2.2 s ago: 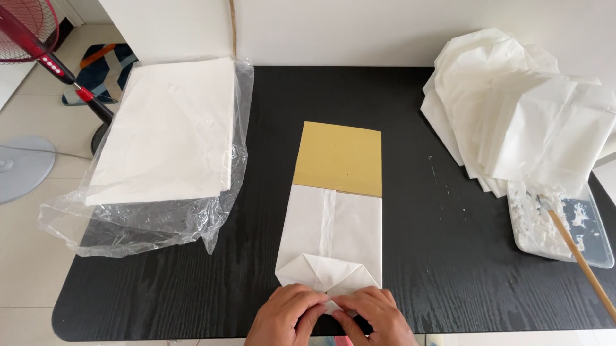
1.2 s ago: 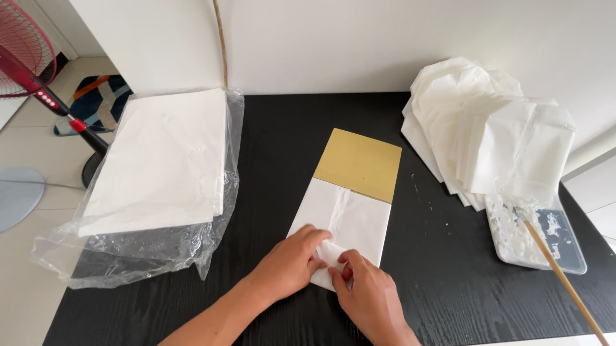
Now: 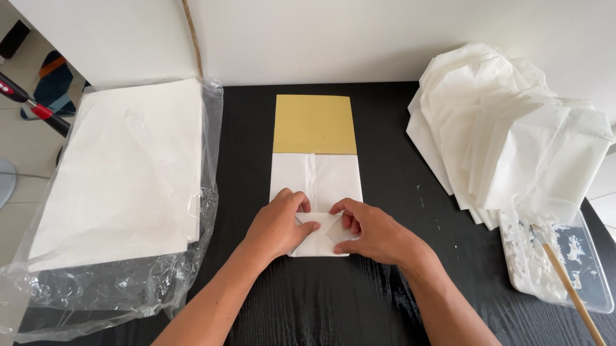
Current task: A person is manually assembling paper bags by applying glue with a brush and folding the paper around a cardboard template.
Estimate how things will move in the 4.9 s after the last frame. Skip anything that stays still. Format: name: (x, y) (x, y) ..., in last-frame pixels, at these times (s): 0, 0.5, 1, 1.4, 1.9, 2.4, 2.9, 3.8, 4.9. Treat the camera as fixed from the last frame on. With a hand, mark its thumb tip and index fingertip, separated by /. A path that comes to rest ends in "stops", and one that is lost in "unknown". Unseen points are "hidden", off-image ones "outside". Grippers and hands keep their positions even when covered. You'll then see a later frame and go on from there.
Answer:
white paper bag: (317, 199) (318, 198) (317, 197) (320, 197) (318, 200) (308, 199) (303, 197) (314, 207) (320, 211)
wooden glue brush: (569, 286) (569, 286) (569, 286) (569, 286) (569, 286) (580, 322) (609, 343) (503, 218) (420, 214)
left hand: (315, 230)/(307, 216) (319, 225)/(306, 215) (320, 221)/(306, 214) (329, 255)/(308, 216) (320, 227)/(303, 217) (310, 225)/(293, 212) (313, 255)/(281, 213) (307, 275)/(312, 266) (322, 272)/(310, 219)
right hand: (338, 252)/(334, 219) (294, 256)/(328, 210) (300, 241)/(331, 203) (316, 234)/(336, 201) (502, 337)/(503, 324) (589, 344)/(595, 327) outside (597, 208)/(558, 217) (452, 185)/(426, 204)

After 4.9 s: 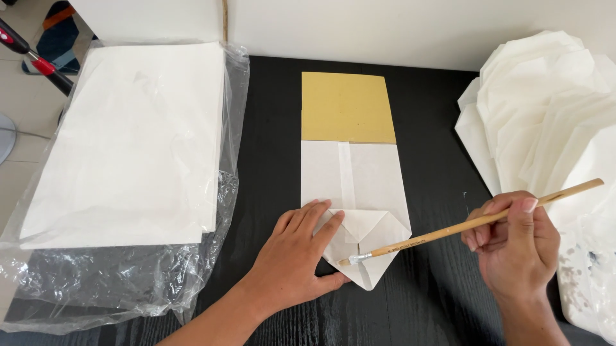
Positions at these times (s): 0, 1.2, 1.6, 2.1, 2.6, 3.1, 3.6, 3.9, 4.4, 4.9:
wooden glue brush: (472, 223) (485, 236) (487, 238) (496, 244) (505, 242) (501, 267) (497, 237) (486, 232) (476, 232) (472, 231)
left hand: (351, 276)/(341, 214) (350, 278)/(340, 214) (348, 278)/(340, 214) (349, 277)/(339, 215) (353, 282)/(335, 213) (350, 284)/(363, 246) stops
right hand: (529, 196)/(489, 215) (528, 217)/(500, 233) (527, 218)/(500, 235) (551, 217)/(521, 236) (571, 219)/(536, 237) (578, 238)/(541, 257) (554, 200)/(534, 225) (527, 194)/(509, 223) (517, 191)/(503, 220) (514, 191)/(501, 218)

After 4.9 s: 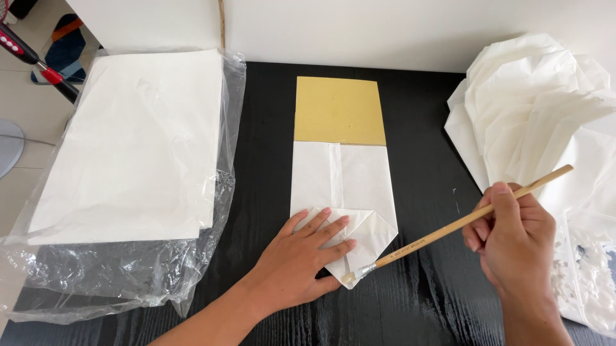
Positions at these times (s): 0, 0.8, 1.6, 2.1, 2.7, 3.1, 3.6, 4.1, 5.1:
wooden glue brush: (459, 224) (461, 227) (464, 222) (470, 223) (461, 223) (464, 226) (470, 222) (484, 216) (481, 221)
left hand: (345, 281)/(354, 245) (348, 283)/(351, 216) (345, 282)/(354, 243) stops
right hand: (499, 186)/(487, 212) (502, 186)/(489, 211) (500, 185)/(490, 212) (511, 185)/(497, 208) (503, 184)/(486, 209) (507, 185)/(488, 213) (511, 184)/(491, 213) (525, 181)/(499, 212) (523, 189)/(498, 215)

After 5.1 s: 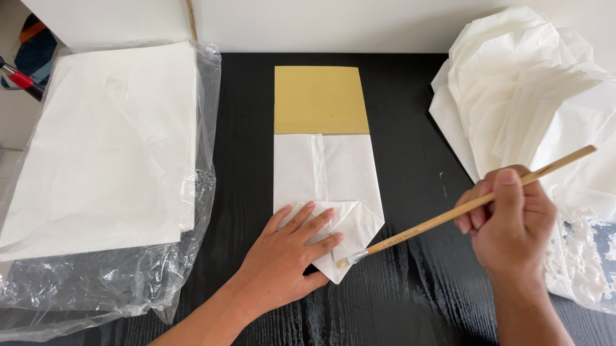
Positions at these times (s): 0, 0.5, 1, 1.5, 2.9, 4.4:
wooden glue brush: (467, 207) (492, 215) (484, 276) (461, 310) (451, 306) (454, 302)
right hand: (508, 171)/(483, 199) (544, 184)/(514, 208) (548, 268)/(520, 280) (480, 324)/(499, 335) (473, 326)/(488, 345) (474, 315)/(502, 331)

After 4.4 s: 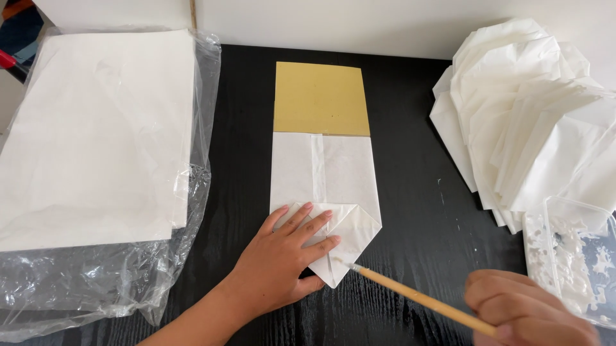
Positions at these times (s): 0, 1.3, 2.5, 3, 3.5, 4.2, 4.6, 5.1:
wooden glue brush: (452, 313) (480, 335) hidden outside (608, 318) stops
left hand: (326, 277)/(337, 239) (325, 276)/(337, 239) (324, 269)/(342, 234) (333, 254)/(334, 211) (328, 239)/(317, 180) (321, 231)/(323, 218) (314, 249)/(316, 237) (334, 308)/(314, 251)
right hand: (475, 329)/outside (589, 345)/(542, 341) unknown

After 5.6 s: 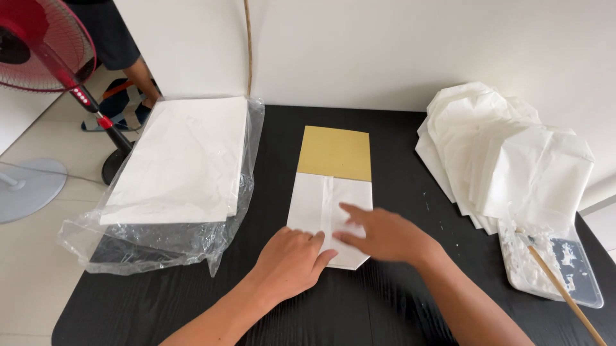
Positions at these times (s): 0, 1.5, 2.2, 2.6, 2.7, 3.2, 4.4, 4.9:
white paper bag: (329, 219) (318, 225) (332, 265) (323, 276) (317, 273) (317, 267) (340, 260) (347, 266)
yellow cardboard template: (335, 153) (326, 168) (323, 206) (330, 215) (328, 212) (346, 201) (365, 194) (366, 198)
left hand: (336, 256)/(321, 243) (387, 278)/(362, 223) (343, 234)/(291, 197) (343, 247)/(296, 195) (339, 237)/(292, 188) (324, 201)/(291, 197) (323, 204)/(303, 167) (327, 213)/(304, 167)
right hand: (336, 234)/(342, 204) (358, 125)/(339, 153) (314, 177)/(337, 162) (332, 160)/(357, 175) (336, 160)/(365, 171) (363, 151)/(404, 149) (369, 141)/(389, 150) (365, 147)/(385, 153)

